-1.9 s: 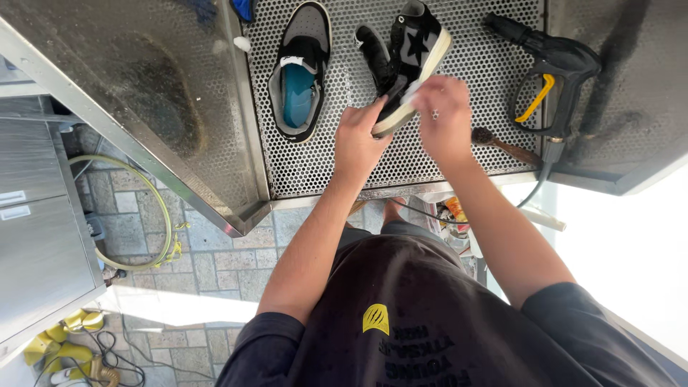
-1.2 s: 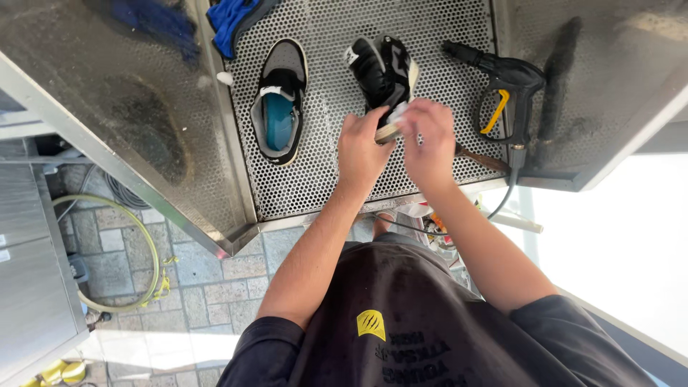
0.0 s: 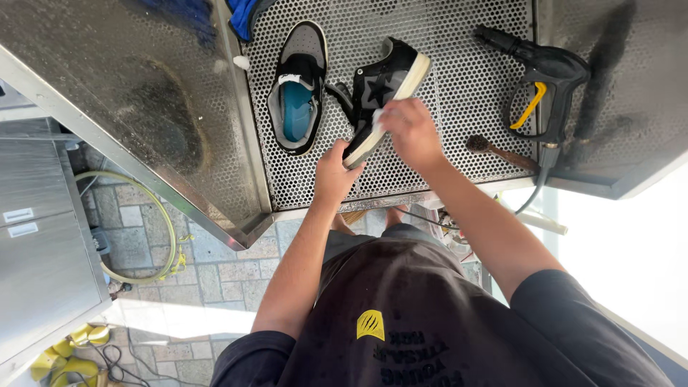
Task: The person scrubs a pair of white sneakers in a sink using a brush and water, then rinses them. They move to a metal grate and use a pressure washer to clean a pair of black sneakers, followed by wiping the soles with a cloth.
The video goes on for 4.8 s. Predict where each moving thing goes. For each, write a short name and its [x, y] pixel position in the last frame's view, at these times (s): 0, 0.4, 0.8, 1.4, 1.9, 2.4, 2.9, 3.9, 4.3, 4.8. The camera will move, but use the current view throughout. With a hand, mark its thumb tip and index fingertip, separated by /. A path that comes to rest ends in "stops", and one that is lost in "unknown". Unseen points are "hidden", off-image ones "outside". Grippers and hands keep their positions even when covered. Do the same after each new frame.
black and grey sneaker: [382, 99] [378, 98] [386, 101] [385, 97] [386, 96] [380, 99] [416, 71] [447, 90] [391, 105] [389, 104]
small white cleaning sponge: [378, 116] [419, 74] [419, 93] [382, 125] [388, 111] [391, 109] [429, 108] [508, 72] [432, 94] [398, 110]
left hand: [365, 161]/[350, 146] [359, 158]/[341, 121] [366, 158]/[361, 109] [363, 158]/[357, 108] [364, 158]/[358, 108] [366, 152]/[340, 132] [437, 123]/[431, 85] [436, 124]/[440, 81] [395, 131]/[401, 92] [391, 127]/[399, 89]
right hand: [394, 128]/[383, 124] [422, 83]/[421, 81] [413, 102]/[414, 98] [382, 126]/[385, 123] [390, 117]/[391, 114] [393, 111]/[395, 105] [433, 118]/[440, 112] [511, 82]/[510, 80] [430, 103]/[434, 101] [394, 134]/[395, 123]

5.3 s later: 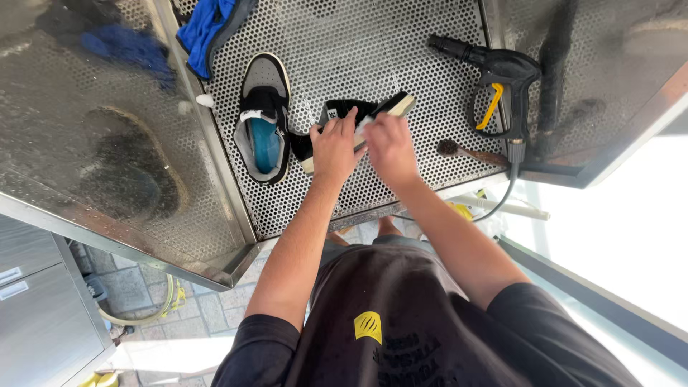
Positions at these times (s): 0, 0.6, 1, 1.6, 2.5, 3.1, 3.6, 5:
black and grey sneaker: [357, 124] [358, 123] [355, 126] [348, 126] [364, 117] [381, 101] [375, 102] [343, 106]
small white cleaning sponge: [364, 125] [410, 86] [391, 106] [401, 102] [437, 112] [431, 124] [431, 117] [358, 92]
left hand: [364, 147]/[354, 107] [365, 147]/[357, 116] [365, 147]/[358, 115] [329, 169]/[311, 127] [354, 169]/[327, 138] [360, 173]/[333, 167] [355, 169]/[324, 162] [352, 153]/[312, 108]
right hand: [368, 136]/[367, 129] [410, 84]/[406, 88] [392, 114]/[393, 109] [400, 106]/[402, 100] [438, 113]/[441, 112] [445, 115]/[436, 112] [436, 120]/[434, 115] [364, 102]/[362, 97]

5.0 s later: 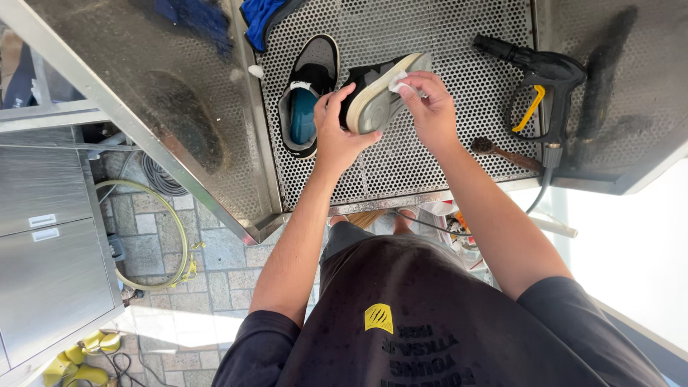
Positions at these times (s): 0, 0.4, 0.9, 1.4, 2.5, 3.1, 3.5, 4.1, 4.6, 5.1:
black and grey sneaker: [382, 91] [384, 96] [402, 88] [404, 89] [382, 129] [398, 110] [360, 122] [335, 175] [300, 197] [297, 111]
black and grey sneaker: [308, 95] [308, 95] [308, 95] [308, 95] [308, 95] [308, 95] [308, 95] [308, 95] [304, 84] [365, 82]
small white cleaning sponge: [398, 82] [413, 87] [429, 85] [435, 85] [429, 133] [525, 122] [472, 109] [443, 95] stops
left hand: [382, 139]/[353, 88] [407, 129]/[381, 72] [427, 118]/[412, 56] [438, 123]/[407, 43] [392, 145]/[377, 100] [411, 125]/[415, 125] [341, 137]/[343, 139] [313, 207]/[314, 215] [258, 235]/[258, 233] [282, 140]/[277, 147]
right hand: [402, 92]/[400, 88] [419, 87]/[415, 87] [434, 97]/[437, 92] [437, 97]/[439, 94] [433, 142]/[434, 135] [542, 116]/[548, 114] [484, 103]/[489, 99] [339, 110]/[349, 89] [330, 100]/[330, 86] [489, 98]/[511, 75]

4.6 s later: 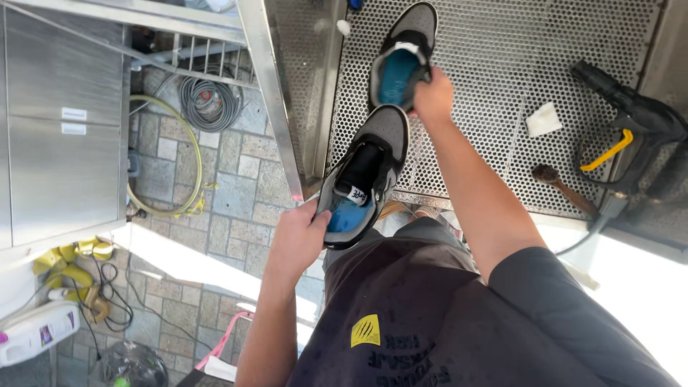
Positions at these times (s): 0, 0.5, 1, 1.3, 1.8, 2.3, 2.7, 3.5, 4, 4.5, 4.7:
black and grey sneaker: [363, 177] [380, 83] [361, 74] stops
black and grey sneaker: [403, 59] [472, 76] [474, 59] [485, 62] [466, 29] [484, 43] [478, 48] [478, 51] [473, 52] stops
black pressure washer gun with yellow trigger: [647, 120] [647, 120] [641, 112] [656, 132] [582, 197] [524, 215] [501, 215] [481, 213] [487, 206] [499, 183] [497, 178]
left hand: [327, 211]/[325, 207] [364, 114]/[355, 119] [498, 122]/[472, 116] [448, 69]/[457, 67] [419, 42]/[449, 39] [468, 76]/[466, 79] [456, 78]/[458, 87] [456, 75]/[467, 88] [453, 83]/[451, 84] [451, 91]/[451, 76] [449, 91]/[450, 80]
right hand: [423, 83]/[427, 67] [604, 132]/[642, 115] [637, 151]/[672, 137] [651, 159]/[639, 159] [593, 225]/[576, 211] [515, 236]/[510, 251] [487, 237]/[491, 248] [469, 231]/[477, 239] [475, 223]/[479, 254] [488, 200]/[496, 232] [487, 194]/[493, 221]

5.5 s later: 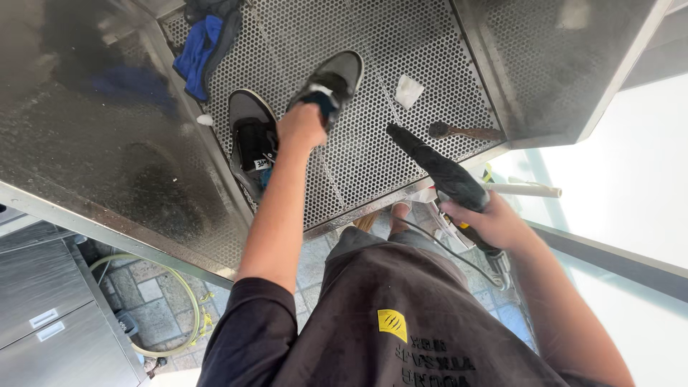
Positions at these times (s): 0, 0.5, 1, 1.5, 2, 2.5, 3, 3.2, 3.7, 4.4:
black and grey sneaker: [329, 91] [326, 98] [325, 98] [325, 98] [337, 118] stops
black pressure washer gun with yellow trigger: [451, 178] [442, 173] [429, 152] [423, 139] [450, 166] [453, 166] [450, 163] [453, 160] [448, 154] [435, 157]
left hand: [321, 141]/[313, 119] [340, 109]/[336, 99] [340, 110]/[335, 102] [341, 111]/[336, 102] [326, 84]/[347, 93] [335, 106]/[349, 100] [334, 110]/[348, 104] stops
right hand: [446, 208]/[448, 203] [428, 198]/[445, 214] [418, 174]/[438, 195] [410, 163]/[432, 184] [442, 198]/[446, 196] [444, 194]/[457, 208] [441, 189]/[456, 201] [443, 184]/[457, 199] [435, 177]/[450, 195] [427, 181]/[442, 195]

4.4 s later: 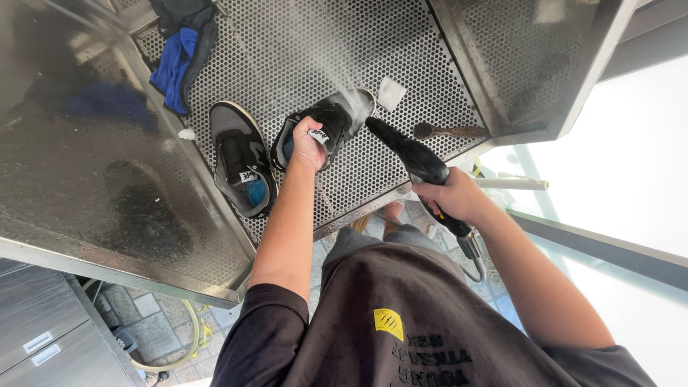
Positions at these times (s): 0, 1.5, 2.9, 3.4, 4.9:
black and grey sneaker: [324, 129] [319, 80] [312, 85] [309, 79] [298, 107]
black pressure washer gun with yellow trigger: [421, 163] [434, 174] [434, 159] [447, 173] [440, 174]
left hand: [317, 123]/[331, 113] [322, 74]/[320, 68] [309, 64]/[312, 65] [308, 68]/[308, 68] [295, 144]/[279, 138]
right hand: [415, 188]/[430, 201] [427, 202]/[433, 204] [427, 196]/[432, 195] [441, 202]/[444, 203] [434, 206]/[440, 203]

